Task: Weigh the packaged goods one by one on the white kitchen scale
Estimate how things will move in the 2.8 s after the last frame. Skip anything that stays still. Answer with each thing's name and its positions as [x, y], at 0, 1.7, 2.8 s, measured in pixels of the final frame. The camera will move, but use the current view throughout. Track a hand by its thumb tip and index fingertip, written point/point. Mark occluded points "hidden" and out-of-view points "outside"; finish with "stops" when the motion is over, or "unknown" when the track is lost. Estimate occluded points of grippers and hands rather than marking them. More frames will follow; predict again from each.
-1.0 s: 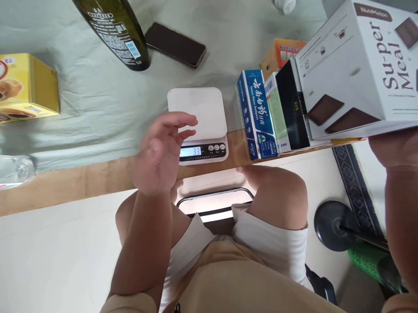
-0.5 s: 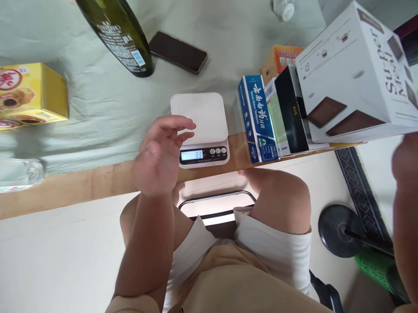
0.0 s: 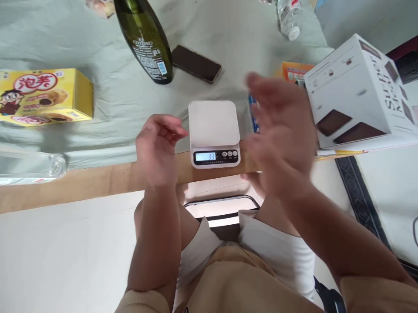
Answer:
dark green glass bottle: [145, 37] [201, 73] [219, 87]
left hand: [150, 117]/[178, 125] [202, 133]/[194, 101] [194, 115]/[190, 90]

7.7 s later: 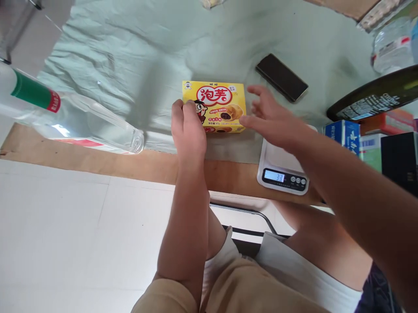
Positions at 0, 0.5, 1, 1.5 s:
yellow cream puff box: hidden [314, 113] [326, 144] [326, 144]
right hand: [230, 126]/[240, 92] [347, 148]/[345, 122] [396, 214]/[401, 184] [358, 222]/[360, 194]

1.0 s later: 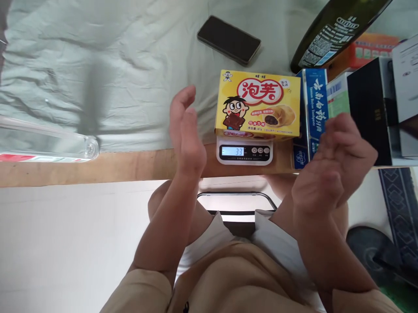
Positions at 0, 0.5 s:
left hand: [187, 102]/[197, 91] [174, 101]/[199, 90]
right hand: [329, 166]/[331, 129] [300, 184]/[300, 152]

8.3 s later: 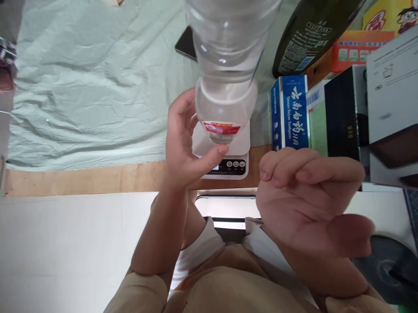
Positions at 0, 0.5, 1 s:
clear bottle with red and green labels: [227, 70] outside outside
left hand: [227, 152]/[205, 97] [269, 39]/outside [283, 43]/outside

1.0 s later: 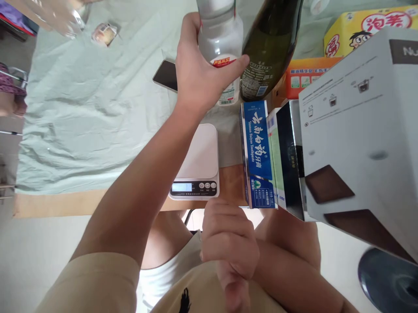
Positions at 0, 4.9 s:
white Su-per Meal box: [364, 143] [217, 132]
right hand: outside/[197, 259] [206, 204]/[197, 169]

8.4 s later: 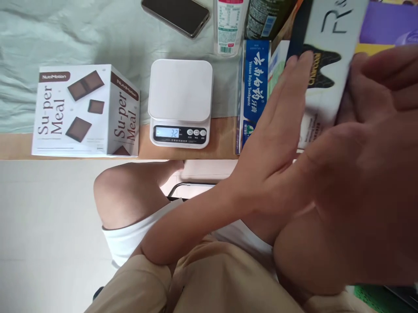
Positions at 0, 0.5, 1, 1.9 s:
black and white R&O toothpaste box: hidden hidden [120, 70] [98, 67]

